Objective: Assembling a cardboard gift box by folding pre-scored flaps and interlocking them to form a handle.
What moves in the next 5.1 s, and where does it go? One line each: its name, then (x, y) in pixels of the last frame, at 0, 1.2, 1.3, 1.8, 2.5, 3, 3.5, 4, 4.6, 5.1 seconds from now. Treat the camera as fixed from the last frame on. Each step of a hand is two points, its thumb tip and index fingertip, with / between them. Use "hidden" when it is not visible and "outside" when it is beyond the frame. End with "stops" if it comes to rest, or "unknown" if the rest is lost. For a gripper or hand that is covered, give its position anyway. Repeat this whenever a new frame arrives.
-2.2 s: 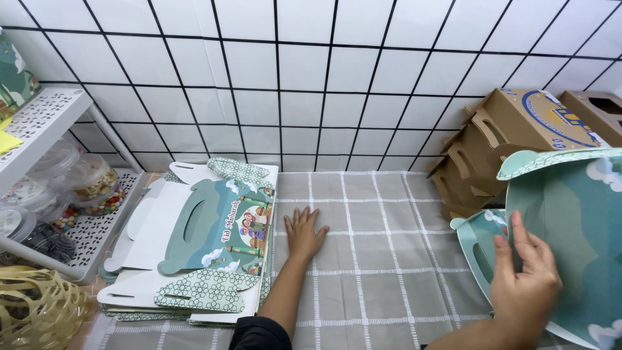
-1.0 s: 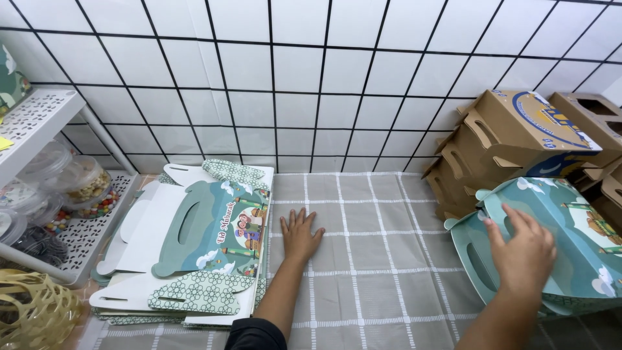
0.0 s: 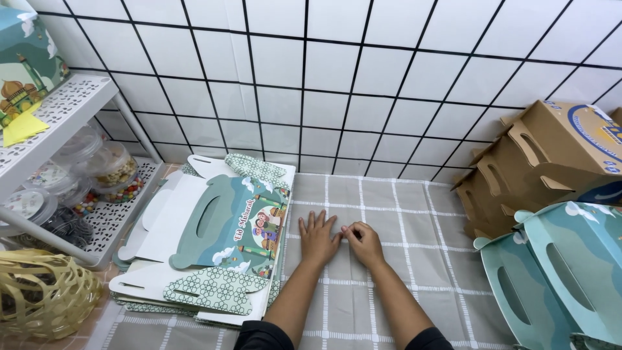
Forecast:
left hand: (340, 234)/(335, 218) (335, 221)/(330, 223) (333, 222)/(327, 224) (331, 220)/(325, 224) (330, 216)/(327, 222) (331, 216)/(328, 222) (332, 218)/(328, 223) stops
right hand: (344, 227)/(345, 236) (377, 215)/(383, 225) (376, 215)/(381, 223) (377, 219)/(381, 225) (380, 219)/(382, 225) (378, 220)/(379, 222) (378, 218)/(378, 221) (374, 219)/(375, 221) (367, 223)/(368, 225) (373, 222)/(370, 226)

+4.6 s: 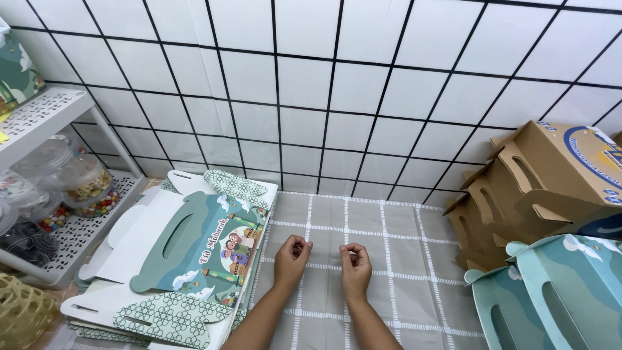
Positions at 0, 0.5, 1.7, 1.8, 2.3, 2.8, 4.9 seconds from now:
left hand: (309, 243)/(306, 249) (309, 244)/(306, 250) (304, 240)/(309, 234) (303, 241)/(309, 236) (307, 242)/(313, 241) (307, 242)/(312, 243) (318, 255)/(320, 254)
right hand: (344, 247)/(345, 250) (350, 247)/(347, 251) (346, 250)/(342, 257) (344, 252)/(342, 257) (340, 256)/(337, 262) (343, 256)/(341, 261) outside

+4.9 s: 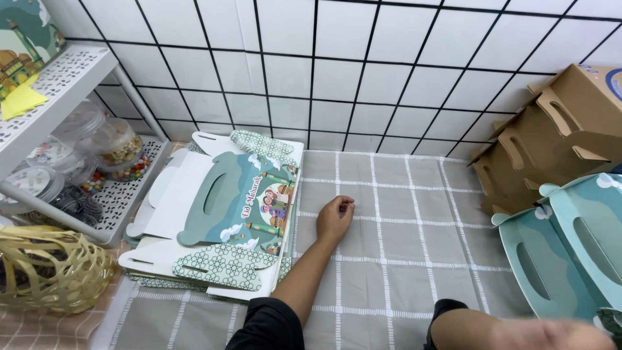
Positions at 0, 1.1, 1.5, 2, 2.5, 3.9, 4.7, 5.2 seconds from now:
left hand: (351, 206)/(352, 205) (360, 218)/(361, 211) (360, 222)/(361, 217) (360, 226)/(361, 218) (360, 226)/(360, 218) (278, 154)/(267, 143) (234, 149)/(219, 151) (232, 152)/(220, 149)
right hand: (521, 333)/(539, 345) (367, 213)/(368, 200) (367, 212)/(368, 200) (366, 212)/(368, 199) (367, 212)/(368, 200) (356, 191)/(367, 174) stops

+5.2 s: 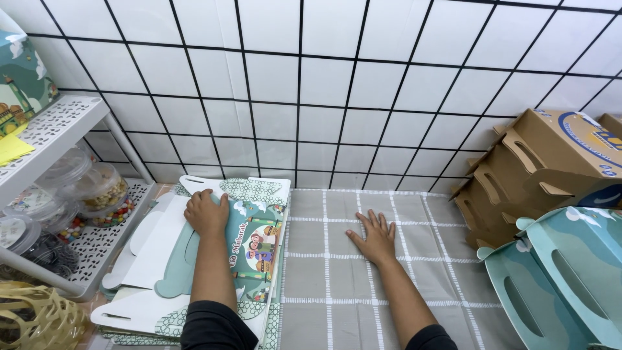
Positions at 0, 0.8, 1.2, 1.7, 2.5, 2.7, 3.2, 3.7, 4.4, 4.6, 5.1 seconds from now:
flat Eid Mubarak box blank: (229, 249) (230, 247) (233, 240) (281, 218) (366, 280) (366, 280) (366, 280) (366, 280) (370, 280) (373, 279) (355, 291)
flat mosque-print box blank: hidden hidden hidden (229, 254) (240, 255) stops
left hand: (223, 194)/(210, 192) (215, 195)/(199, 191) (203, 189)/(193, 191) (268, 176)/(272, 173) (304, 209)/(297, 197) (304, 208)/(300, 199) (304, 205)/(302, 200) (302, 204)/(304, 192) (302, 199)/(302, 187) (302, 197)/(301, 187) (295, 188)/(295, 182)
right hand: (347, 230)/(356, 214) (349, 229)/(357, 214) (349, 229)/(358, 214) (374, 214)/(370, 211) (379, 211)/(373, 210) (378, 212)/(374, 212) (369, 218)/(369, 216) (359, 224)/(361, 221) (362, 223)/(367, 209) (361, 228)/(357, 229) (358, 222)/(345, 220)

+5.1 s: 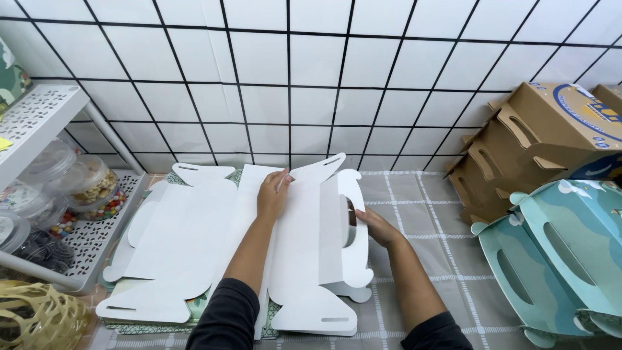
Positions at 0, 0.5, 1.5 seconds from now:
left hand: (287, 175)/(287, 169) (231, 155)/(247, 162) (281, 214)/(260, 182)
right hand: (352, 207)/(339, 205) (305, 260)/(296, 217) (277, 296)/(267, 252)

